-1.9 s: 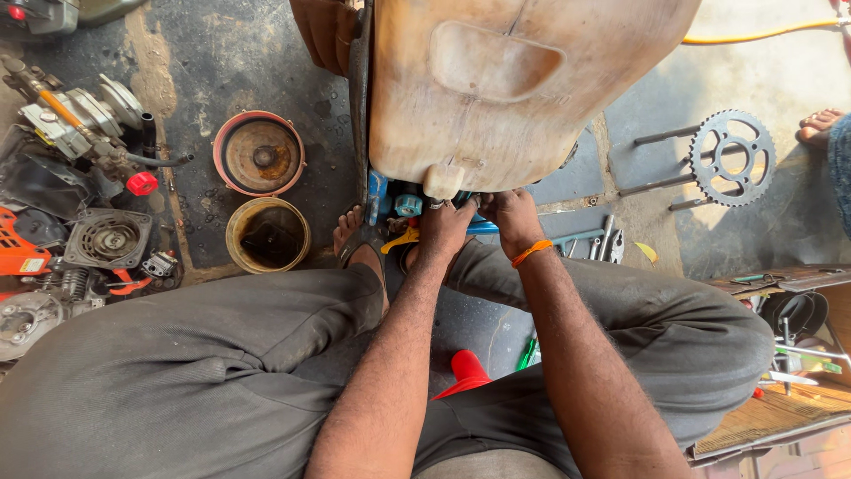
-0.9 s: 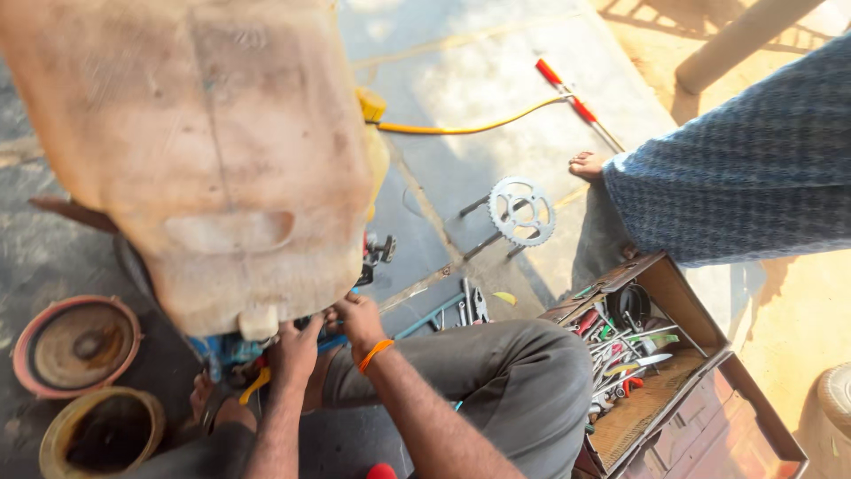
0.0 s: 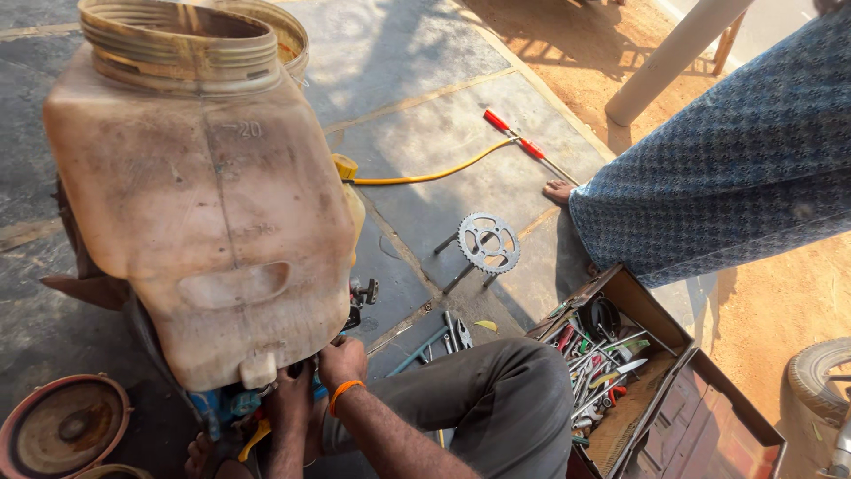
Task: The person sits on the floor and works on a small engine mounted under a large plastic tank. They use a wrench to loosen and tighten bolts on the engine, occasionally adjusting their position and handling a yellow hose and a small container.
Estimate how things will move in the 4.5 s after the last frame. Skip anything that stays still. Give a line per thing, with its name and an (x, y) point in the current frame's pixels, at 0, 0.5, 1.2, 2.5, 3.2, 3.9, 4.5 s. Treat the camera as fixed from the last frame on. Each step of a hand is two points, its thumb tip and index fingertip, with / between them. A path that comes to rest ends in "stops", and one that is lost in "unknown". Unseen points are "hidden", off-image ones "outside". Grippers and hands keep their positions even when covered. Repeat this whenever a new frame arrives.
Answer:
left hand: (311, 355)/(296, 352) (322, 334)/(309, 345) (333, 352)/(313, 336) (316, 350)/(299, 349) (313, 352)/(291, 347) (311, 359)/(292, 361) (311, 355)/(293, 354)
right hand: (321, 340)/(328, 347) (327, 343)/(331, 335) (329, 327)/(333, 324) (320, 335)/(321, 334) (322, 342)/(322, 351) stops

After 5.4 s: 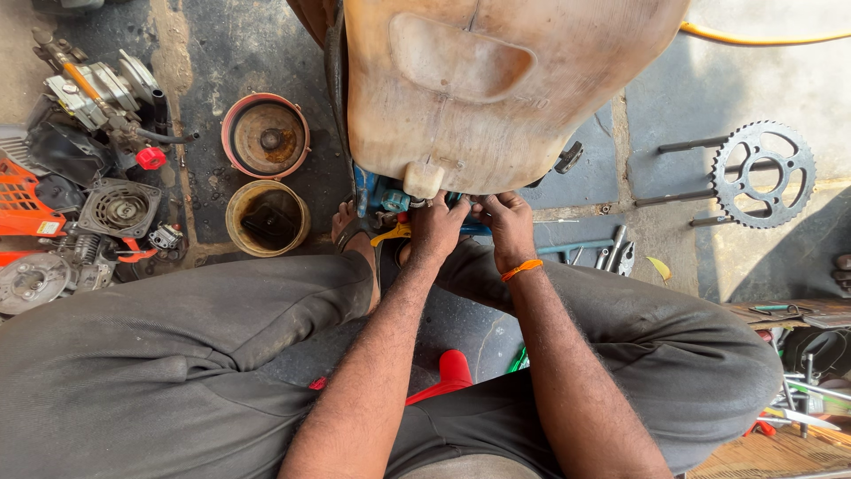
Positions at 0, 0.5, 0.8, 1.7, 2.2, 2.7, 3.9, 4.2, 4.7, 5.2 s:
left hand: (468, 198)/(451, 189) (466, 199)/(451, 190) (462, 201)/(450, 185) (476, 173)/(471, 158) (475, 181)/(457, 168) (475, 187)/(451, 169) (472, 192)/(449, 176) (472, 192)/(456, 182) (478, 194)/(459, 183) (478, 199)/(460, 182)

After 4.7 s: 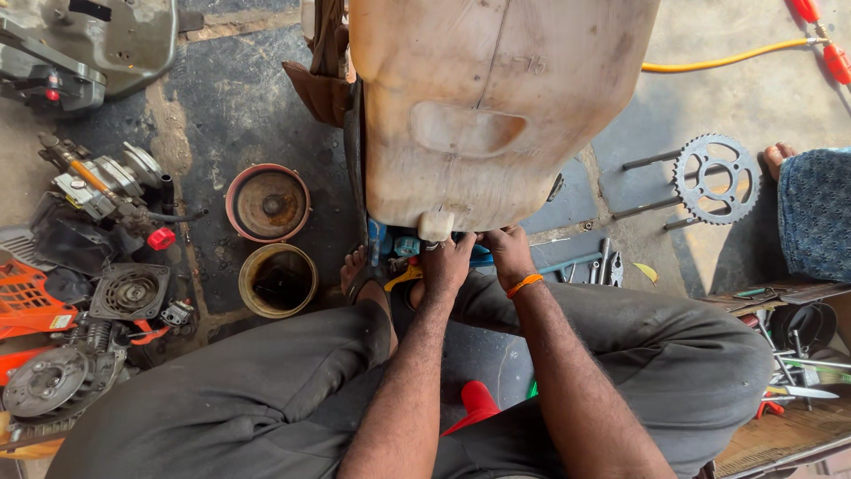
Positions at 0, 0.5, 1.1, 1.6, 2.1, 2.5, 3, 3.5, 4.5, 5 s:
right hand: (482, 228)/(473, 221) (490, 229)/(482, 230) (494, 235)/(494, 231) (490, 239)/(482, 234) (479, 233)/(481, 234) (481, 234)/(482, 233) (482, 231)/(477, 233) (479, 230)/(477, 230) (481, 226)/(475, 232) (481, 229)/(468, 228)

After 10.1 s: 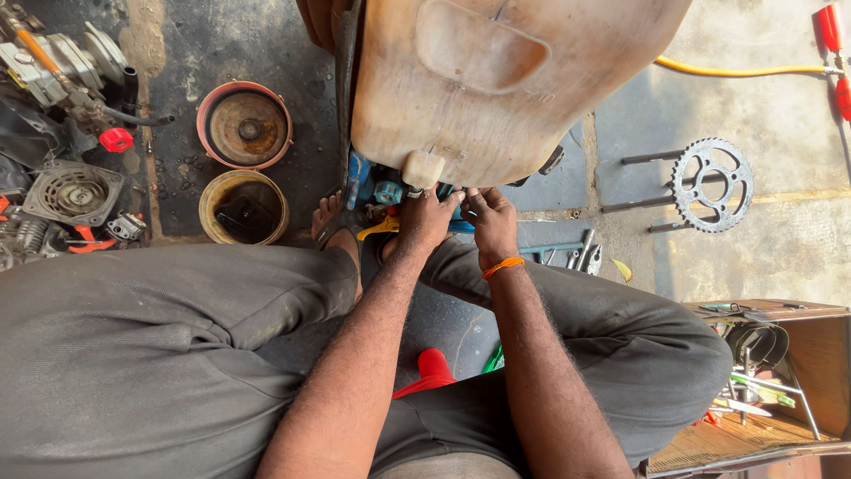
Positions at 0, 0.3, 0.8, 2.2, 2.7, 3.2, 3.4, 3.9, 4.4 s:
right hand: (473, 188)/(466, 193) (470, 187)/(464, 188) (473, 193)/(466, 192) (465, 194)/(459, 196) (475, 191)/(469, 194) (471, 188)/(463, 188) (472, 189)/(468, 194) (480, 196)/(475, 200) (478, 209)/(473, 210)

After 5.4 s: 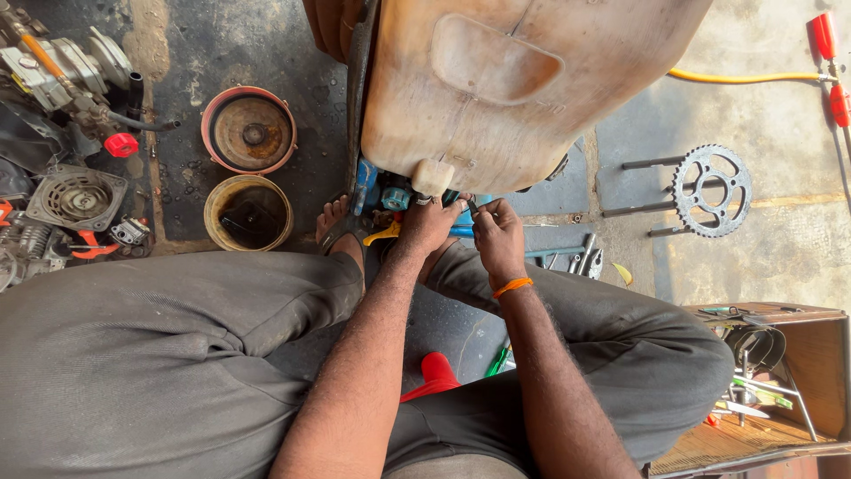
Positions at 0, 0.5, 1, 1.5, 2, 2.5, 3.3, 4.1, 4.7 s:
small black rubber hose piece: (472, 206) (494, 225) (610, 187) (579, 189) stops
right hand: (480, 212)/(480, 217) (504, 236)/(501, 237) (627, 201)/(628, 194) (620, 203)/(625, 196) (470, 200)/(465, 196) (469, 196)/(470, 197) (484, 193)/(474, 196) (483, 195)/(473, 198) (479, 201)/(488, 194)

